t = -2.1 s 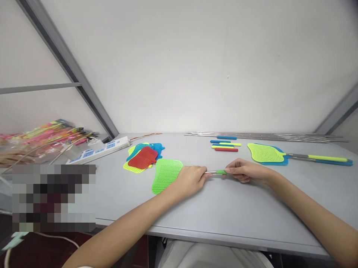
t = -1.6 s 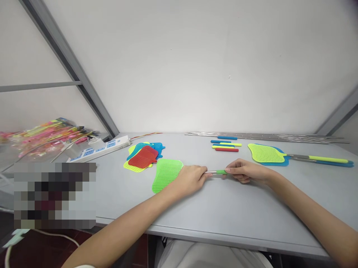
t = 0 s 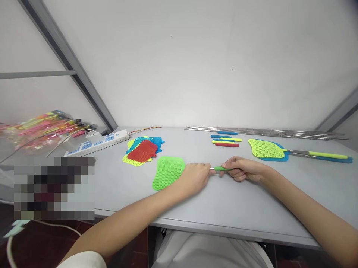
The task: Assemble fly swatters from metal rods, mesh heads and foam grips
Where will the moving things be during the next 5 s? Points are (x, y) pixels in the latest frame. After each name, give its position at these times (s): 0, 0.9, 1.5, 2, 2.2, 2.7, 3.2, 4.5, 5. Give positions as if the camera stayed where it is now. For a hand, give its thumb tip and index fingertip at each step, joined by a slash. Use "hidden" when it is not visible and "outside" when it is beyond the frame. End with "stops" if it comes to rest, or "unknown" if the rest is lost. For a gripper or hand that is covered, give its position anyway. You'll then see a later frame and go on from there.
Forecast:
green fly swatter: (180, 169) (176, 161) (177, 168) (178, 170) (178, 171) (178, 163) (178, 156) stops
left hand: (215, 172)/(207, 173) (221, 180)/(201, 179) (224, 177)/(209, 174) (223, 177)/(212, 172) (224, 177)/(213, 173) (223, 177)/(209, 173) (218, 172)/(202, 170) (210, 165)/(197, 166) (210, 168)/(199, 169)
right hand: (223, 166)/(222, 176) (215, 172)/(223, 181) (217, 174)/(224, 179) (217, 174)/(226, 178) (216, 174)/(225, 178) (217, 171)/(226, 178) (217, 168)/(221, 175) (217, 162)/(218, 173) (216, 165)/(218, 175)

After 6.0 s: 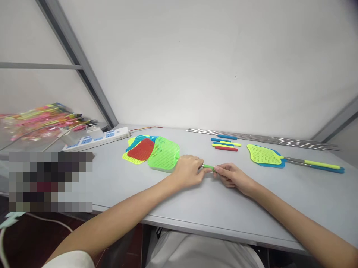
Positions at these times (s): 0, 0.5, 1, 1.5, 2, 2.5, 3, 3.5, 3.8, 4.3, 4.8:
green fly swatter: (176, 158) (177, 155) (178, 157) (177, 157) (180, 154) (209, 163) (223, 154) (220, 159) (226, 166) (226, 171) (224, 164)
left hand: (210, 170)/(198, 171) (213, 169)/(200, 168) (214, 170)/(200, 170) (212, 168)/(202, 170) (209, 161)/(210, 159) (206, 158)/(211, 151) (204, 154)/(200, 146) (205, 155)/(210, 154) (209, 161)/(216, 161) (211, 166)/(214, 166) (209, 161)/(214, 160)
right hand: (216, 168)/(217, 178) (217, 166)/(217, 176) (217, 167)/(217, 177) (218, 166)/(218, 176) (228, 159)/(221, 157) (253, 137)/(244, 143) (271, 135)/(263, 141) (263, 139)/(259, 146) (263, 144)/(264, 152) (260, 153)/(261, 158) (243, 148)/(243, 154)

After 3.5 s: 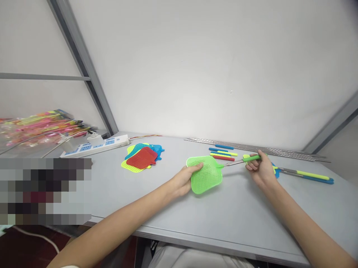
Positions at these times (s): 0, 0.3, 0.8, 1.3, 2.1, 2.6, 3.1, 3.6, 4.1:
green fly swatter: (219, 168) (224, 175) (225, 180) (222, 173) (246, 153) (275, 154) (274, 158) (268, 162) (265, 158)
left hand: (204, 164)/(209, 163) (208, 170)/(214, 171) (210, 175)/(213, 175) (208, 171)/(212, 170) (205, 168)/(208, 166) (203, 164)/(207, 169) (203, 165)/(209, 171) (209, 171)/(212, 179) (209, 172)/(213, 181)
right hand: (258, 150)/(254, 157) (258, 155)/(260, 162) (256, 163)/(257, 169) (240, 158)/(240, 164) (253, 151)/(254, 154) (281, 153)/(284, 157) (282, 157)/(285, 160) (273, 163)/(277, 166) (276, 153)/(276, 157)

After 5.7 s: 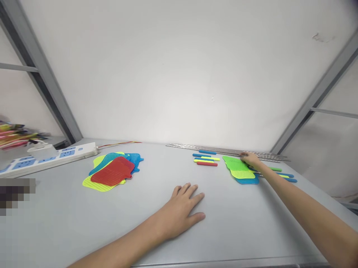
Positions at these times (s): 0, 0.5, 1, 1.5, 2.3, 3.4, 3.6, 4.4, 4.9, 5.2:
long metal rod: hidden hidden (241, 151) (242, 140) (245, 160) (243, 177) (246, 180) (235, 158) (228, 166) (230, 164)
left hand: (205, 216)/(207, 195) (204, 215)/(207, 196) (203, 215)/(207, 195) (202, 215)/(206, 194) (196, 197)/(214, 185) (174, 179)/(187, 168) (175, 183)/(189, 172) (182, 174)/(184, 167) (185, 174)/(171, 185) (184, 173)/(173, 182)
right hand: (242, 159)/(239, 156) (241, 158)/(240, 157) (248, 151)/(247, 152) (257, 140)/(256, 142) (287, 155)/(283, 154) unknown

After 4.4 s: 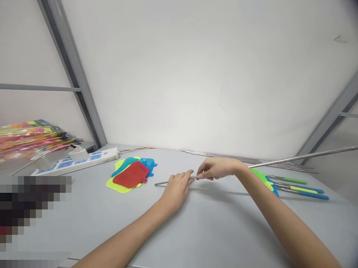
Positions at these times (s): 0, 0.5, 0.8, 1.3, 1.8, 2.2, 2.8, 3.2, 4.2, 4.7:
long metal rod: (249, 167) (241, 175) (243, 173) (242, 172) (246, 172) (243, 173) (242, 170) (241, 171) (242, 168) (240, 168)
left hand: (193, 180)/(195, 174) (197, 180)/(184, 190) (195, 179)/(185, 188) (193, 181)/(189, 184) (195, 182)/(194, 187) (198, 182)/(196, 189) (199, 180)/(191, 189) (199, 181)/(183, 192) (196, 179)/(190, 187) (195, 179)/(191, 190)
right hand: (202, 179)/(202, 184) (207, 180)/(208, 188) (203, 180)/(191, 176) (202, 182)/(193, 180) (205, 183)/(198, 183) (226, 171)/(216, 167) (241, 166)/(230, 158) (241, 173)/(225, 162) (230, 174)/(218, 166) (230, 172)/(218, 166)

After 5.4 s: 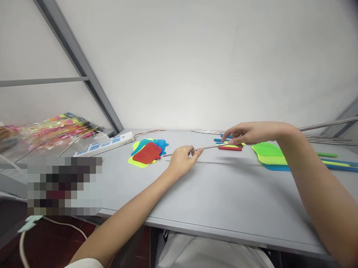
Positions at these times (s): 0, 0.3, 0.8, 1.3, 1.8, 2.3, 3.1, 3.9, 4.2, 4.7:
long metal rod: (252, 138) (253, 139) (253, 140) (251, 141) (251, 143) (252, 143) (254, 142) (254, 145) (255, 144) (254, 148)
left hand: (202, 150)/(194, 158) (197, 147)/(185, 157) (194, 144)/(183, 153) (193, 145)/(184, 155) (191, 146)/(187, 154) (197, 148)/(190, 154) (195, 148)/(183, 157) (194, 151)/(188, 160) stops
right hand: (233, 145)/(225, 144) (232, 143)/(231, 147) (233, 143)/(238, 150) (227, 144)/(233, 151) (225, 147)/(232, 153) (226, 147)/(230, 153) (227, 148)/(233, 154) (224, 149)/(230, 155) stops

